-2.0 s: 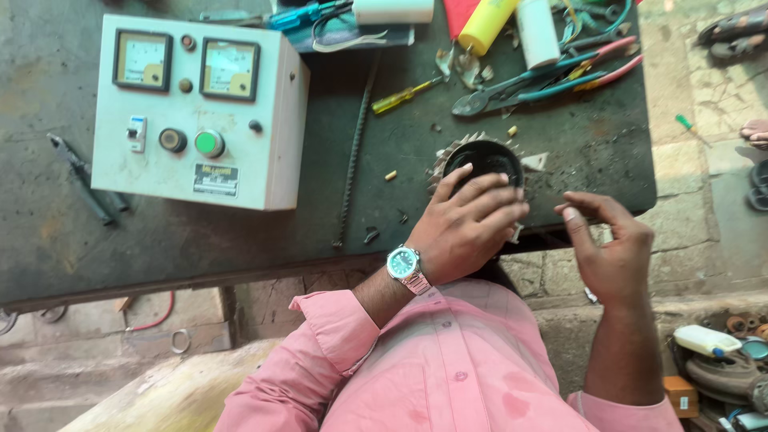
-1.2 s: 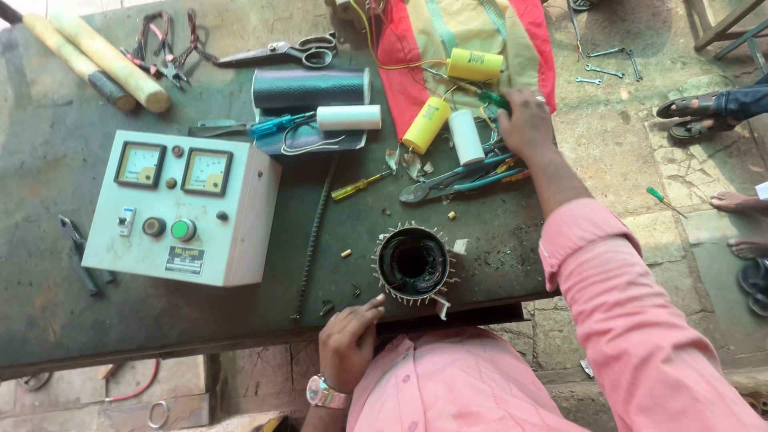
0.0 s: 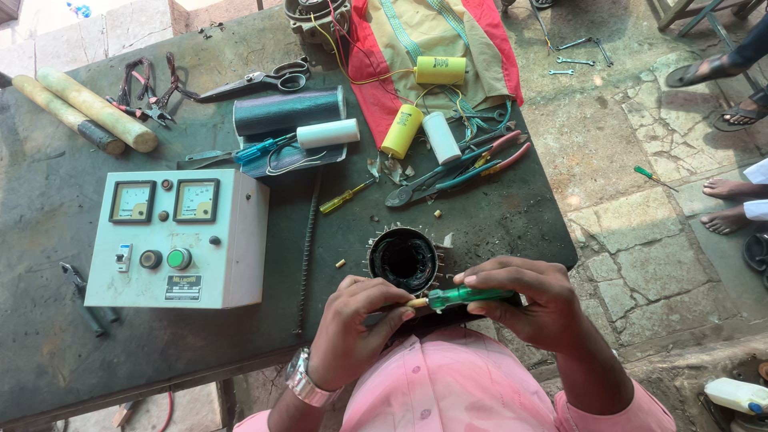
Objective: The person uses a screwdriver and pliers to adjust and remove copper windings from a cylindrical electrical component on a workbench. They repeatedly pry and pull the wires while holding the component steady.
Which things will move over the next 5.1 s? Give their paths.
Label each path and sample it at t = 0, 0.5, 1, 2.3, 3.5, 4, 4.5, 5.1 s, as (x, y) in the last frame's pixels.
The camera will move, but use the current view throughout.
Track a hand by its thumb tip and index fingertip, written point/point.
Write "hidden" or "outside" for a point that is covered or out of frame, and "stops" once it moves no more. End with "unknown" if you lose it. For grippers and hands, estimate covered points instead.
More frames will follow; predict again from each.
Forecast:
finned cylindrical motor stator: (403, 260) (403, 260) (396, 256) (394, 263) (396, 262) (399, 258) (399, 258) (393, 283)
long green-handled screwdriver: (432, 300) (443, 301) (490, 252) (478, 236) (478, 253) (476, 240) (416, 262) (352, 260)
left hand: (411, 313)/(408, 301) (425, 311)/(419, 297) (376, 240)/(376, 224) (366, 234)/(375, 220) (369, 234)/(377, 219) (372, 233)/(378, 219) (372, 235)/(377, 218) (382, 238)/(382, 217)
right hand: (473, 309)/(473, 282) (463, 308)/(493, 255) (524, 259)/(589, 226) (511, 231)/(546, 221) (503, 236)/(518, 227) (510, 232)/(516, 221) (428, 263)/(435, 245) (352, 265)/(351, 248)

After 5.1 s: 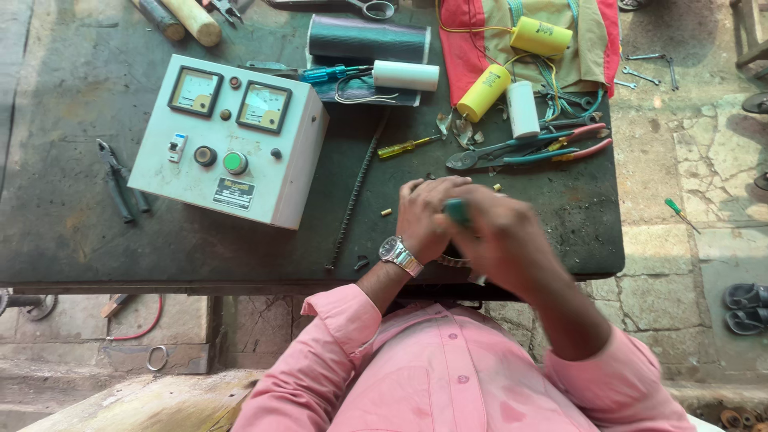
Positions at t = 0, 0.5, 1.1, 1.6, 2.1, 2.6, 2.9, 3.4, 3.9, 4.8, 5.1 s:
finned cylindrical motor stator: (452, 250) (468, 222) (465, 209) (462, 219) (466, 221) (461, 222) (467, 221) (455, 213) (455, 215) (433, 217) (428, 212)
long green-handled screwdriver: (456, 214) (611, 219) (526, 209) stops
large teal-handled cutting pliers: (510, 152) (510, 152) (510, 152) (510, 152) (517, 155) (522, 171) (512, 209) (490, 201) (508, 203) (465, 290) (420, 263)
left hand: (464, 202)/(469, 181) (462, 186)/(461, 184) (459, 214)/(455, 192) (444, 251)/(439, 247) (466, 242)/(452, 224) (463, 228)/(471, 207) (461, 226)/(472, 202) (466, 225)/(474, 207) (448, 228)/(450, 195) (430, 229)/(434, 201) (430, 231)/(435, 213)
right hand: (447, 219)/(452, 202) (648, 238)/(647, 232) (546, 233)/(553, 222) (546, 203)/(547, 194) (554, 166)/(553, 137) (568, 165)/(572, 160) (531, 196)/(526, 173) (499, 242)/(499, 197) (518, 225)/(512, 208) (519, 353)/(531, 342) (521, 313)/(537, 286)

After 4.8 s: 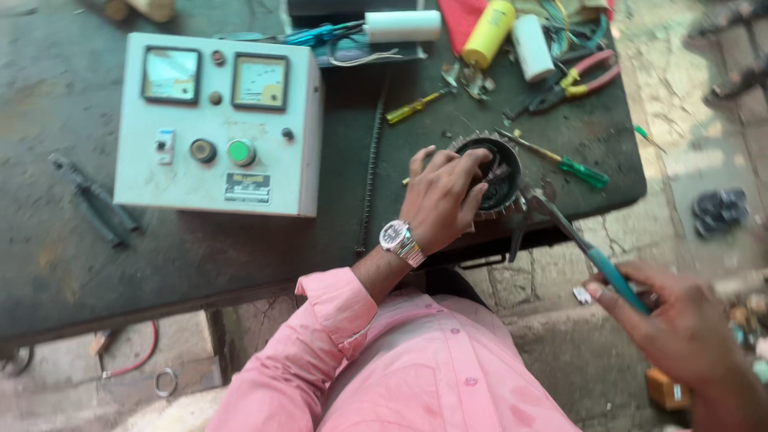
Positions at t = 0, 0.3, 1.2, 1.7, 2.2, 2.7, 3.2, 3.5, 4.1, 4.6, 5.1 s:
finned cylindrical motor stator: (487, 175) (481, 170) (481, 164) (483, 165) (487, 166) (496, 177) (494, 183) (496, 186) (504, 203) (513, 199) (511, 200)
large teal-handled cutting pliers: (576, 240) (547, 219) (498, 185) (498, 180) (533, 198) (547, 247) (540, 261) (538, 268) (525, 284) (539, 276) (534, 273)
left hand: (483, 189)/(487, 158) (485, 191)/(491, 171) (479, 186)/(485, 162) (484, 186)/(487, 175) (483, 186)/(489, 175) (486, 209)/(503, 199) (489, 225)/(506, 217) (495, 234)/(507, 227) (499, 272)/(511, 260) (503, 253)/(512, 245) (506, 254)/(512, 248)
right hand: (593, 292)/(597, 279) (605, 252)/(608, 223) (564, 178)/(565, 158) (565, 180)/(559, 162) (561, 243)/(562, 207) (560, 320)/(569, 265) (559, 331)/(545, 303) (550, 327)/(532, 300) (506, 308)/(506, 291) (508, 293)/(510, 299) (507, 291)/(504, 296)

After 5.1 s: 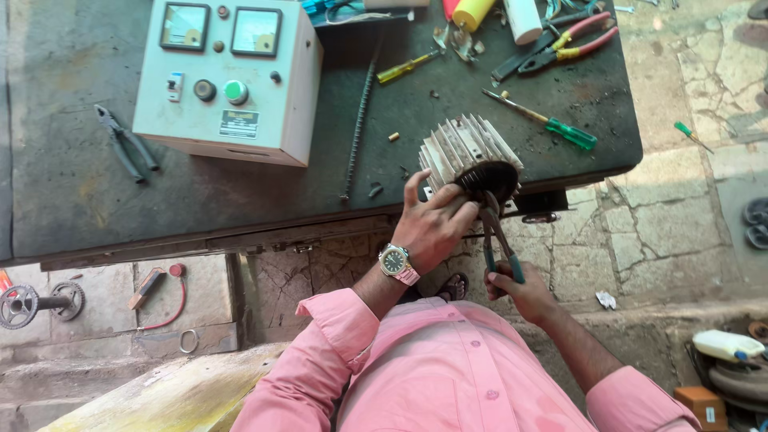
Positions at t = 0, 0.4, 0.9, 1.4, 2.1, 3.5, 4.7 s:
finned cylindrical motor stator: (472, 162) (465, 162) (455, 160) (463, 164) (465, 175) (451, 134) (453, 145)
large teal-handled cutting pliers: (498, 240) (509, 239) (494, 217) (498, 220) (506, 228) (496, 98) (503, 189)
left hand: (466, 215)/(472, 209) (457, 207)/(472, 200) (461, 203)/(468, 202) (467, 212)/(476, 206) (462, 215)/(473, 213) (432, 93)/(438, 97) (473, 90)/(451, 106)
right hand: (492, 276)/(490, 283) (505, 257)/(513, 250) (464, 246)/(466, 245) (480, 254)/(479, 259) (500, 256)/(503, 265) (486, 7)/(497, 29) (531, 249)/(525, 236)

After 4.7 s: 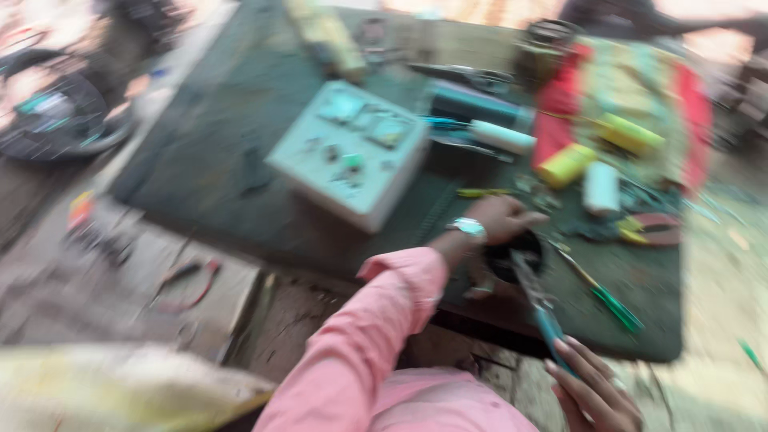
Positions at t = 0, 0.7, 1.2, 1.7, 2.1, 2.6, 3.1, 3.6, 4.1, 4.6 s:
finned cylindrical motor stator: (510, 257) (508, 260) (508, 260) (508, 260) (506, 273) stops
large teal-handled cutting pliers: (541, 310) (545, 330) (552, 382) (546, 359) (531, 333) (539, 311) (542, 322) (550, 332) (537, 308) (546, 314)
left hand: (544, 220)/(520, 226) (540, 224)/(541, 195) (576, 333)/(618, 310) (564, 292)/(579, 257) (534, 239)/(537, 241) stops
right hand: (549, 375)/(547, 361) (537, 401)/(541, 370) (551, 394)/(559, 355) (544, 383)/(564, 334) (519, 388)/(540, 341) (533, 350)/(553, 327) (554, 374)/(584, 342) (552, 387)/(556, 371) (538, 348)/(545, 340) (563, 366)/(590, 351)

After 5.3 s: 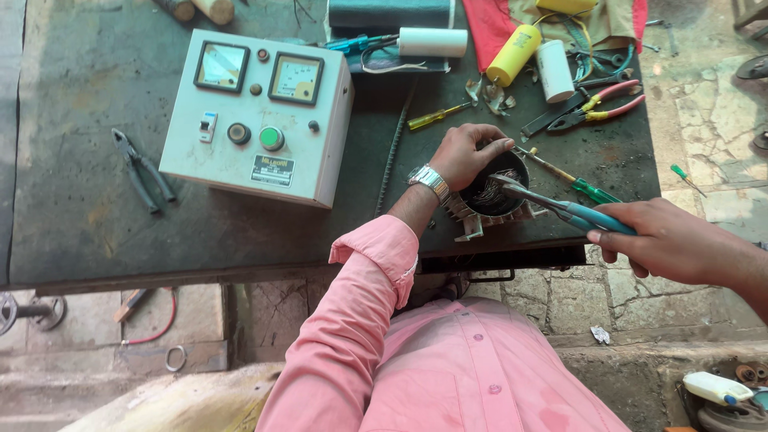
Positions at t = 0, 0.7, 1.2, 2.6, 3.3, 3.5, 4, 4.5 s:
large teal-handled cutting pliers: (562, 208) (545, 230) (541, 237) (558, 219) (545, 201) (548, 199) (558, 207) (540, 199)
left hand: (511, 144)/(506, 142) (504, 158)/(496, 155) (502, 159)/(496, 158) (520, 150)/(508, 155) (506, 137)/(505, 143) (512, 140)/(504, 145) (512, 137)/(504, 136) (503, 140)/(502, 139)
right hand: (589, 237)/(603, 244) (569, 271)/(587, 264) (566, 269)/(574, 265) (599, 263)/(596, 218) (568, 241)/(568, 212) (587, 229)/(592, 201) (583, 242)/(585, 234) (581, 225)/(585, 195)

